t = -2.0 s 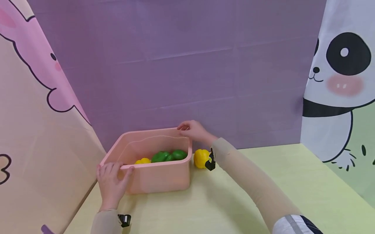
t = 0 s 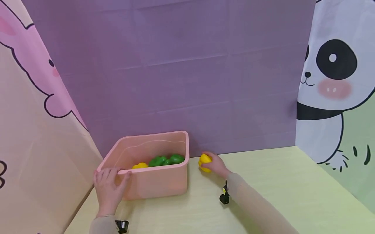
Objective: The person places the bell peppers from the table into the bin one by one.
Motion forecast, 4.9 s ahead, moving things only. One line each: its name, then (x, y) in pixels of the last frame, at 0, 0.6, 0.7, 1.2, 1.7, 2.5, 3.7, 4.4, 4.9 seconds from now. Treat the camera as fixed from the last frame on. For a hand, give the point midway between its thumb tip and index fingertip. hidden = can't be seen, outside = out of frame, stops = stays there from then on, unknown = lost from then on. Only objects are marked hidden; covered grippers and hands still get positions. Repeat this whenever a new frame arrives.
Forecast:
yellow bell pepper: (205, 163) (213, 163) (214, 163) (215, 164) (217, 164) (217, 160) (220, 158) (220, 162) (218, 161)
right hand: (197, 158) (204, 158) (204, 158) (205, 159) (206, 159) (207, 156) (210, 153) (210, 158) (208, 156)

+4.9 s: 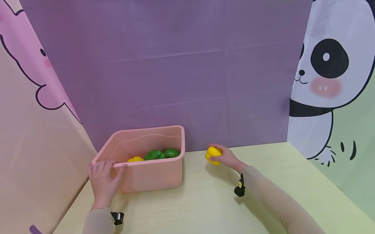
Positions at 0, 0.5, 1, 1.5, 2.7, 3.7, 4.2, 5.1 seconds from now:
yellow bell pepper: (213, 155) (213, 153) (213, 150) (213, 148) (208, 140) (204, 136) (202, 133) (197, 130)
right hand: (204, 151) (203, 148) (203, 145) (203, 143) (198, 136) (194, 132) (192, 129) (187, 127)

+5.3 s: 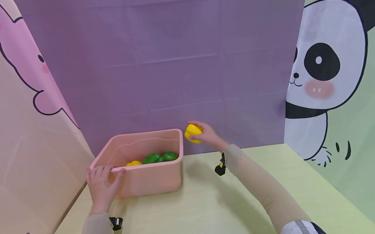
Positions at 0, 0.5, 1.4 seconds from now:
yellow bell pepper: (193, 133) (189, 131) (180, 130)
right hand: (183, 130) (179, 128) (170, 127)

